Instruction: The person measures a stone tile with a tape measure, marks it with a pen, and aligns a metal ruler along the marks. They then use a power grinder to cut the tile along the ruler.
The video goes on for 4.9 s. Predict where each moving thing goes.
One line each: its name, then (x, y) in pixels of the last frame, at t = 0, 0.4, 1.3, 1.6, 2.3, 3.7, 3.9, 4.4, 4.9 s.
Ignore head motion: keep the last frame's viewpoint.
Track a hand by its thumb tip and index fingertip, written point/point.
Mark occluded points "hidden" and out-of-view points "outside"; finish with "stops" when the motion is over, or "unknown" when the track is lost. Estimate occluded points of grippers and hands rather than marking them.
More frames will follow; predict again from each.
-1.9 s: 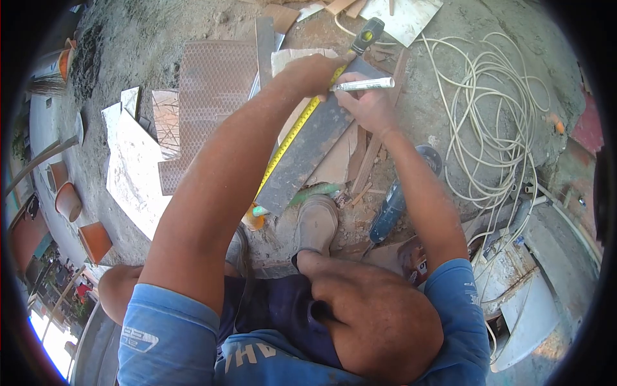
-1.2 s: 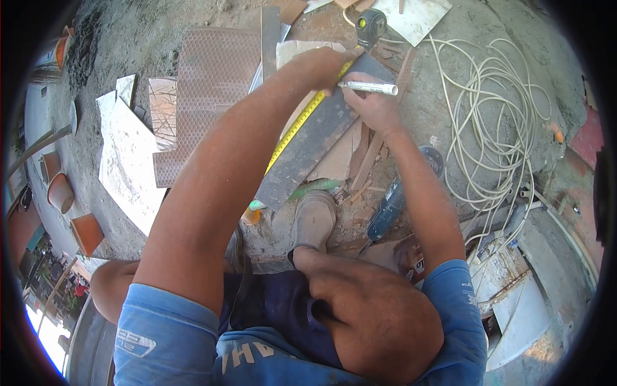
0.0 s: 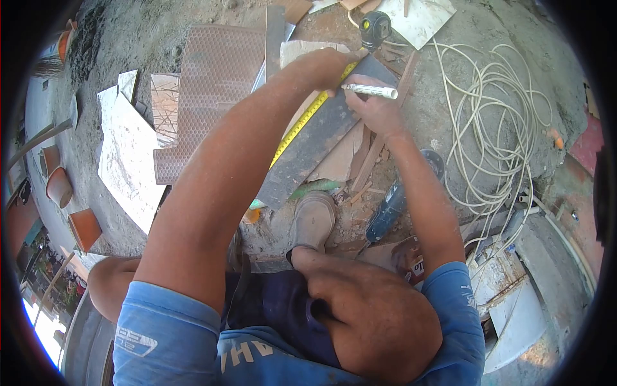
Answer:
tape measure with yellow blade: (375, 29) (374, 29) (374, 29) (370, 28) (401, 73) (318, 144) (318, 143) (317, 143) (300, 143)
white marker pen: (370, 91) (370, 89) (430, 74) (380, 26) (419, 86) (371, 98) (373, 97) (376, 97) hidden
left hand: (325, 92)/(366, 51) (327, 92)/(366, 52) (329, 92)/(366, 53) (329, 91)/(364, 54) (314, 160)/(313, 157) (305, 161)/(307, 173) (305, 161)/(306, 173) (304, 161)/(307, 172) (288, 163)/(292, 174)
right hand: (350, 94)/(349, 86) (350, 93)/(349, 84) (390, 52)/(394, 48) (355, 27)/(393, 13) (377, 77)/(415, 62) (350, 93)/(349, 85) stops

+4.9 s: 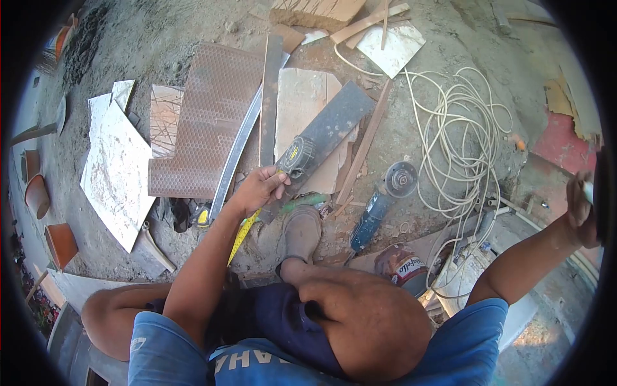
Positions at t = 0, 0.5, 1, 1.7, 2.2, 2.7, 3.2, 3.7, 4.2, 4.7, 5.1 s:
tape measure with yellow blade: (296, 156) (305, 159) (315, 161) (314, 159) (314, 158) (314, 159) (332, 157) (395, 94) (380, 96) (361, 109) (362, 107)
white marker pen: (589, 193) (557, 174) (365, 117) (357, 120) (358, 121) (358, 121) (359, 149) (415, 94) hidden hidden hidden
left hand: (285, 174)/(288, 184) (290, 179)/(293, 190) (301, 177)/(302, 189) (302, 175)/(303, 186) (302, 175)/(303, 186) (302, 175)/(303, 186) (314, 174)/(315, 186) (288, 189)/(285, 190) (314, 163)/(307, 160) (336, 139)/(327, 132) (330, 137)/(324, 132)

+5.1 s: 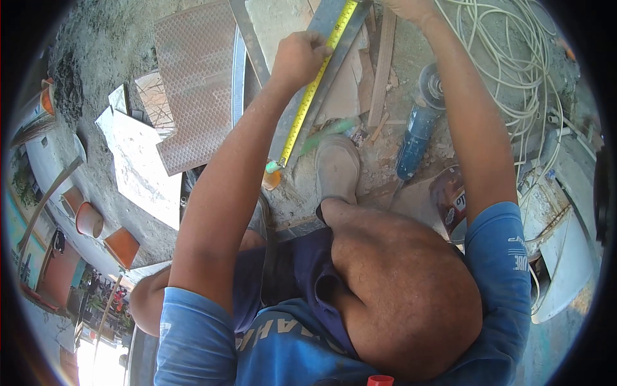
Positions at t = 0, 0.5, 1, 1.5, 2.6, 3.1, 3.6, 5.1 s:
tape measure with yellow blade: (355, 4) (365, 1) outside outside outside outside outside outside
white marker pen: hidden hidden hidden outside (385, 58) (387, 59) (385, 58) outside
left hand: (330, 50)/(322, 47) (334, 52)/(325, 49) (336, 49)/(334, 26) (334, 48)/(347, 18) (336, 48)/(347, 20) (334, 48)/(347, 20) (335, 48)/(347, 19) (334, 48)/(332, 24)
right hand: outside outside outside outside (371, 54)/(375, 47) (374, 55)/(377, 49) (372, 54)/(375, 48) outside

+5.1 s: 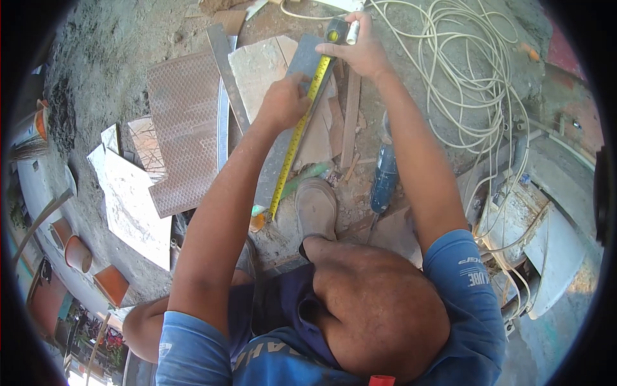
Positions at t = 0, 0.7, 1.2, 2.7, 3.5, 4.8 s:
tape measure with yellow blade: (335, 34) (380, 65) (214, 202) (212, 212) stops
white marker pen: (353, 31) (409, 70) (219, 183) (298, 141) (327, 158) (352, 154)
long metal ruler: (223, 125) (223, 125) (223, 125) (180, 174) (238, 88) (292, 88)
left hand: (306, 100)/(304, 76) (153, 128)/(188, 112) (221, 189)/(231, 166) (179, 231)/(179, 226) (281, 111)/(288, 119) (313, 117)/(285, 71)
right hand: (324, 41)/(354, 20) (351, 68)/(403, 61) (228, 228)/(218, 195) (271, 170)/(283, 143) (309, 180)/(316, 159) (340, 168)/(345, 155)

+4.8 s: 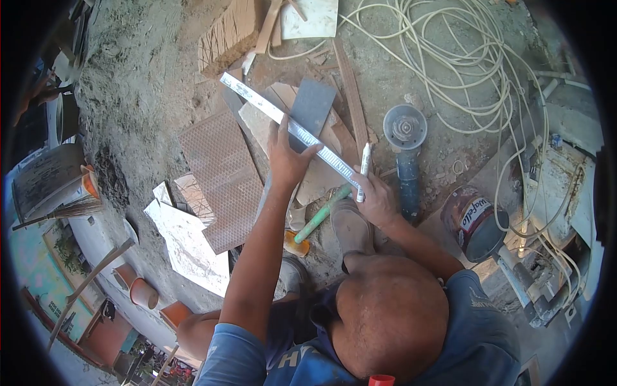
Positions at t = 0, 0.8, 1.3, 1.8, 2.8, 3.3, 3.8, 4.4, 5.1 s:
white marker pen: (363, 172) (365, 171) (364, 171) (368, 173) (270, 208) (253, 201) (188, 217) (125, 382) (132, 378)
red marker cap: (381, 380) (381, 380) (381, 380) (381, 380) (381, 380) (381, 380) (197, 269) (111, 271) (118, 251)
right hand: (356, 187)/(355, 174) (359, 184)/(356, 172) (358, 185)/(356, 173) (351, 196)/(358, 175) (287, 228)/(267, 218) (268, 229)/(260, 217) (208, 256)/(193, 200) outside/(121, 384) outside/(132, 373)

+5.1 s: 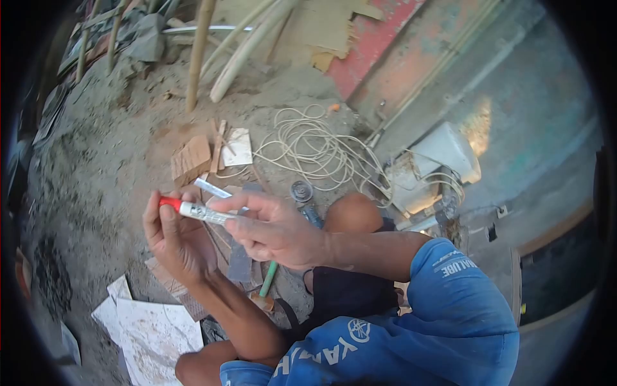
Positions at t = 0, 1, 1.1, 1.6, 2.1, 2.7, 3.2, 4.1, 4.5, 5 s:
white marker pen: (210, 215) (298, 213) (298, 204) (340, 207) (363, 269) hidden hidden hidden hidden hidden
red marker cap: (171, 204) (248, 192) (257, 191) (327, 201) (352, 274) hidden hidden (351, 245) hidden hidden
long metal ruler: (216, 190) (216, 190) (216, 190) (251, 209) (257, 205) (259, 200) (252, 204) stops
blue angle grinder: (308, 207) (308, 207) (308, 207) (308, 207) (308, 207) (308, 207) (308, 207) (309, 211) (326, 191) (324, 186)
left hand: (165, 212)/(155, 195) (213, 182)/(234, 192) (220, 183)/(243, 190) (239, 185)/(240, 186) (255, 213)/(240, 207) (258, 212)/(240, 202) (260, 212)/(240, 202) (266, 206)/(255, 202) (348, 217)/(324, 205) (348, 211)/(334, 203)
right hand: (232, 225)/(213, 210) (286, 219)/(292, 202) (290, 214)/(295, 200) (341, 213)/(341, 208) (357, 276)/(360, 268) (300, 211)/(300, 204) (294, 223)/(293, 211) (306, 218)/(315, 208) (321, 197)/(322, 195) (334, 177)/(319, 185)

